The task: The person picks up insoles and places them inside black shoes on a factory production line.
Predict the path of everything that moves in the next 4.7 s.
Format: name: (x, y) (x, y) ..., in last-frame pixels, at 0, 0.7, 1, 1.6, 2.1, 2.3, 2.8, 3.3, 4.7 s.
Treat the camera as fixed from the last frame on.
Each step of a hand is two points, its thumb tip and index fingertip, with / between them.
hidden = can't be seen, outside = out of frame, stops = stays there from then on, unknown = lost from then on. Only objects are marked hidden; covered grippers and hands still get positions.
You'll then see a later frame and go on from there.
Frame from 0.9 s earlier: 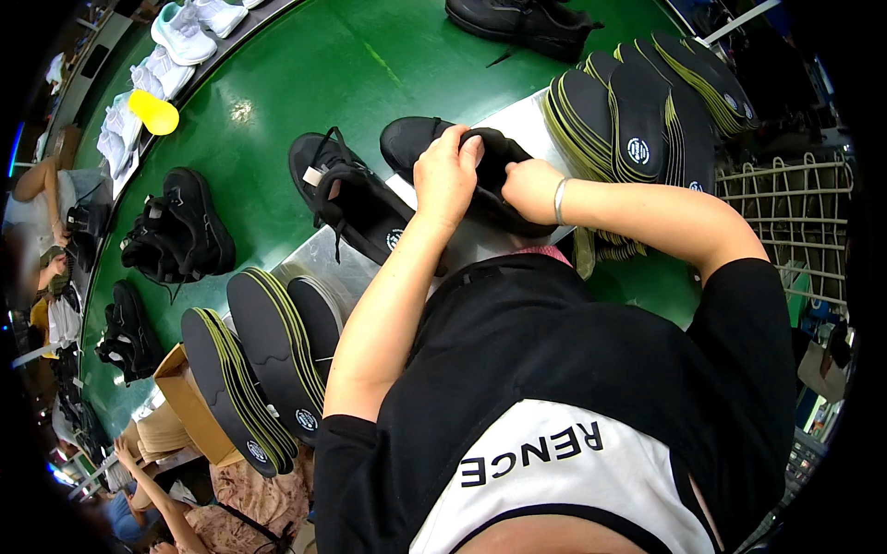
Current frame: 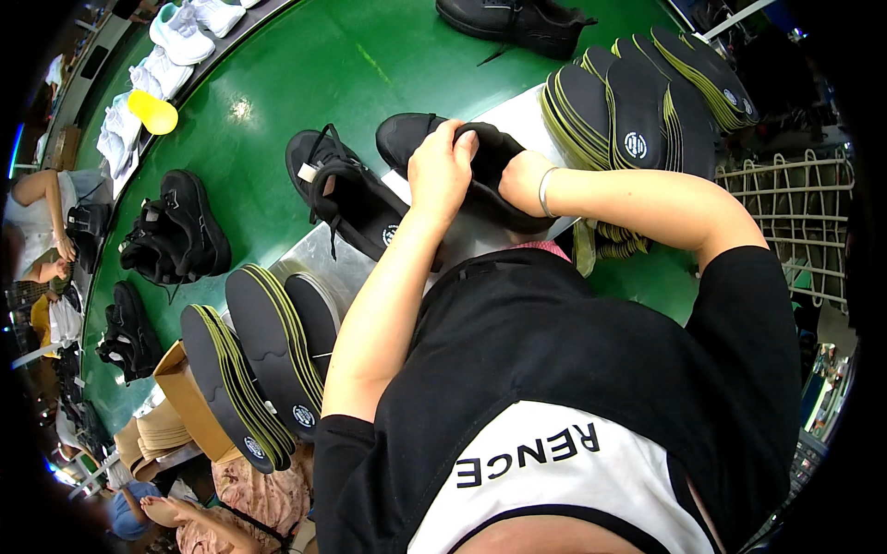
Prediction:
black lace-up shoe: (466, 169) (467, 170) (463, 169) (467, 174) (469, 176) (478, 174) (384, 164) (271, 131) (267, 149)
black lace-up shoe: (348, 194) (348, 194) (348, 194) (348, 194) (348, 194) (347, 190) (310, 171) (220, 161) (220, 177)
black lace-up shoe: (513, 21) (513, 21) (513, 21) (513, 21) (513, 21) (513, 21) (513, 21) (477, 15) (401, 180)
left hand: (471, 134)/(460, 126) (468, 136)/(460, 127) (475, 137)/(468, 125) (469, 134)/(460, 126) (465, 150)/(449, 139) (396, 192)/(378, 191) (348, 174)/(330, 185) (259, 149)/(235, 155) (450, 198)/(393, 171)
right hand: (525, 203)/(525, 198) (491, 187)/(488, 186) (446, 157)/(439, 154) (518, 220)/(505, 208) (515, 201)/(509, 185) (533, 164)/(534, 155) (429, 163)/(427, 156) (540, 38)/(534, 20) (475, 200)/(476, 185)

